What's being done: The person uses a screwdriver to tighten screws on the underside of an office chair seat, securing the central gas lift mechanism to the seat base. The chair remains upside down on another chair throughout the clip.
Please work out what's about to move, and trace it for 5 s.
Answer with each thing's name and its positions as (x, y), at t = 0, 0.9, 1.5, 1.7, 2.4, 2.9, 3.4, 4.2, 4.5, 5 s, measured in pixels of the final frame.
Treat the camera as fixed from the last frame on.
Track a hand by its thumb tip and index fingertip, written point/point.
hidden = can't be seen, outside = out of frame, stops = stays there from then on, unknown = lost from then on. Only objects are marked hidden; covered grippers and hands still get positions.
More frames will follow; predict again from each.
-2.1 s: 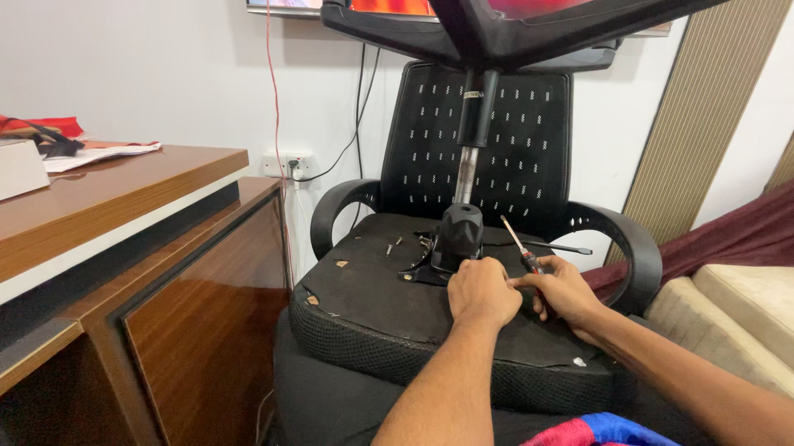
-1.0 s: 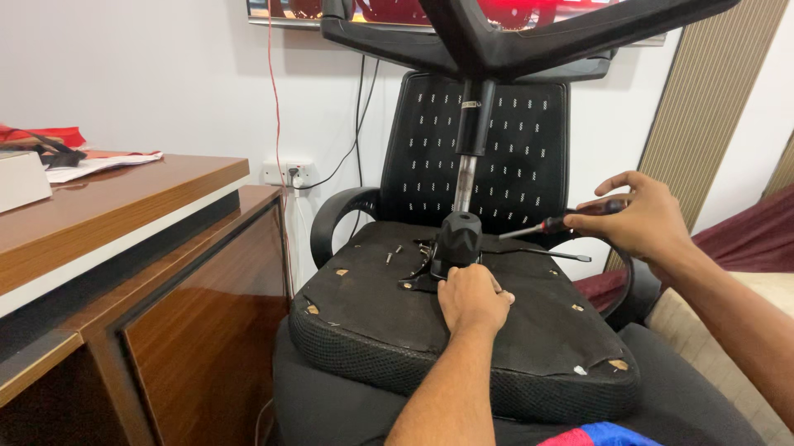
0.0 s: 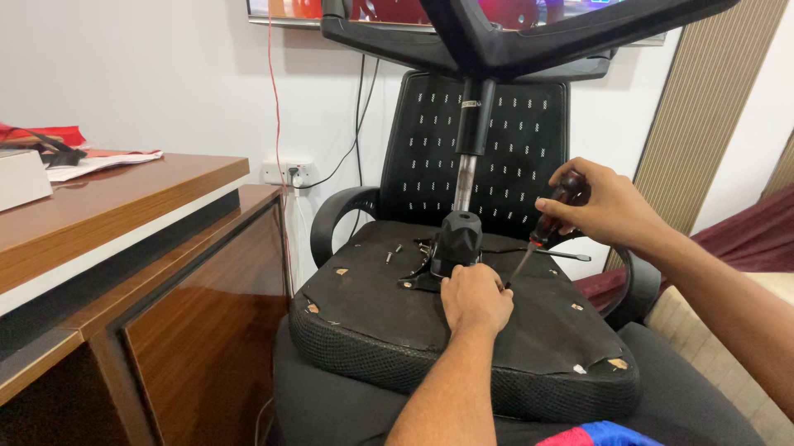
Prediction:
screwdriver with dark red and black handle: (540, 234) (528, 229) (528, 228) (525, 227) (525, 229) (525, 228) (528, 231) (554, 252) (530, 279) (546, 288)
right hand: (542, 205)/(555, 190) (538, 187)/(529, 173) (534, 188)/(528, 172) (536, 186)/(519, 164) (535, 191)/(523, 162) (532, 194)/(523, 168) (526, 196)/(535, 174) (570, 228)/(590, 220) (539, 289)/(557, 282) (552, 305)/(566, 298)

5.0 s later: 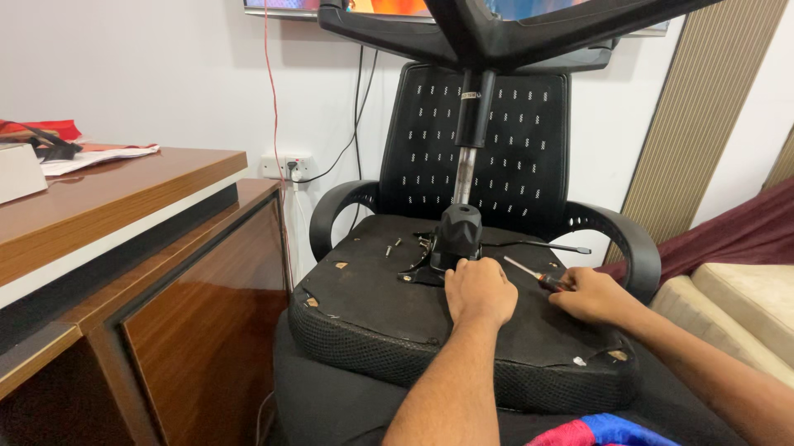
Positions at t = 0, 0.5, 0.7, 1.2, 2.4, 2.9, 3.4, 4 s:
screwdriver with dark red and black handle: (547, 281) (564, 236) (560, 249) stops
left hand: (499, 282)/(502, 290) (499, 288)/(502, 291) (499, 290)/(503, 290) (505, 287)/(504, 288) (510, 285)/(507, 284) stops
right hand: (553, 299)/(567, 291) (561, 255)/(560, 232) (560, 265)/(554, 243) (560, 267)/(557, 249) stops

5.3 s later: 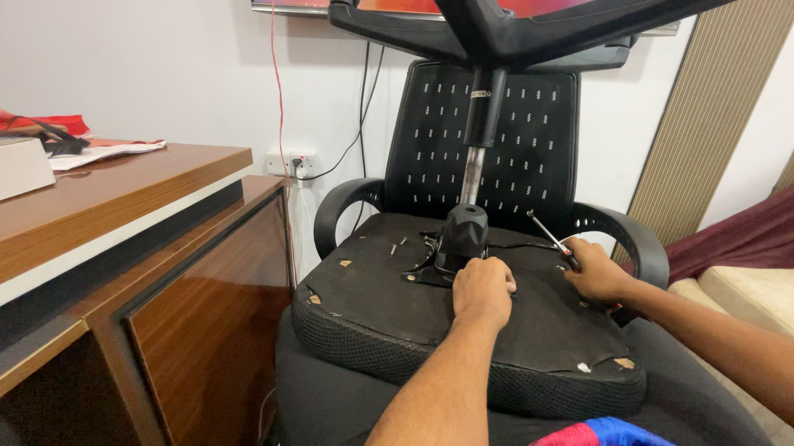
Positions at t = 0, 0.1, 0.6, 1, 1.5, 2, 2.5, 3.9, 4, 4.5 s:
screwdriver with dark red and black handle: (566, 250) (566, 250) (566, 251) (565, 248) (566, 251) (572, 243) (553, 247) (548, 283) stops
left hand: (509, 284)/(510, 286) (507, 285)/(511, 287) (518, 286)/(500, 289) (518, 290)/(495, 288) (515, 290)/(497, 286) (506, 281)/(498, 287) (500, 286)/(503, 287) (480, 263)/(435, 256) stops
right hand: (568, 271)/(562, 249) (569, 271)/(563, 250) (567, 272)/(564, 250) (564, 270)/(564, 250) (567, 274)/(564, 252) (563, 258)/(565, 243) (543, 244)/(543, 246) (521, 283)/(509, 289) (523, 287)/(513, 292) (533, 302)/(514, 296)

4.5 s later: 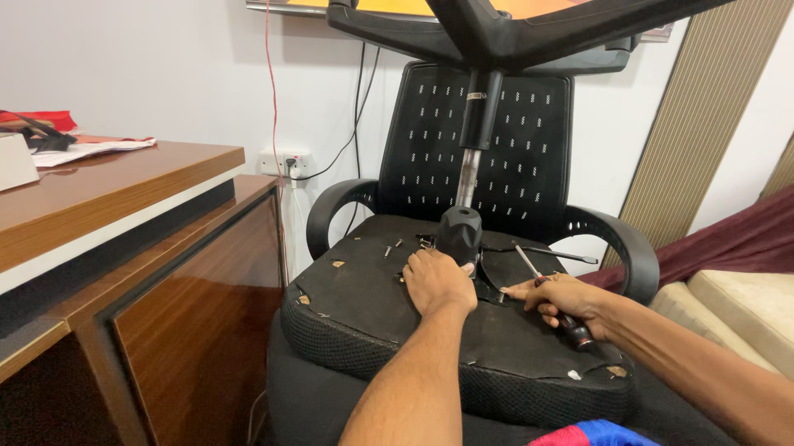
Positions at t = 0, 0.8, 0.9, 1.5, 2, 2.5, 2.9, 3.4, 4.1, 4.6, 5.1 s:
left hand: (472, 264)/(429, 258) (491, 266)/(481, 268) (506, 277)/(500, 283) (516, 292)/(507, 292) (508, 289)/(506, 290) (511, 293)/(503, 292) (501, 287)/(509, 290) (514, 294)/(501, 295) (511, 291)/(499, 295) (509, 289)/(505, 291) (513, 292)/(508, 294)
right hand: (528, 305)/(509, 299) (531, 276)/(517, 285) (534, 269)/(525, 281) (528, 280)/(519, 286) (530, 292)/(528, 293) stops

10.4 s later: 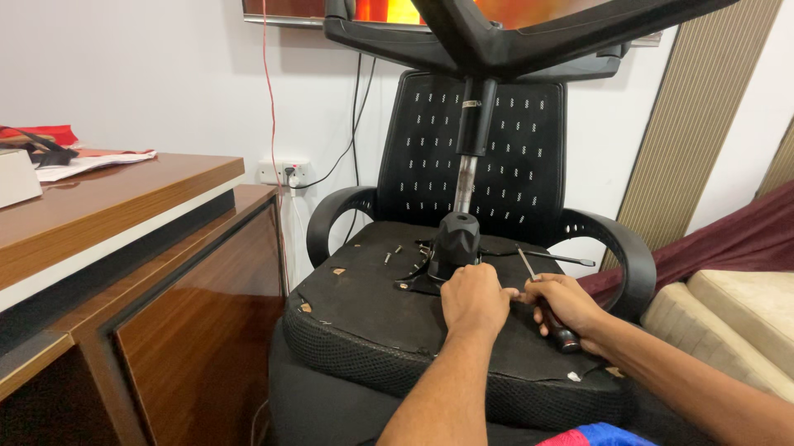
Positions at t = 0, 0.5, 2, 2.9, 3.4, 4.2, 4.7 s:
left hand: (513, 292)/(491, 297) (503, 294)/(499, 296) (503, 295)/(501, 297) (493, 293)/(496, 289) (510, 289)/(491, 293) (507, 292)/(498, 294) (502, 295)/(502, 295)

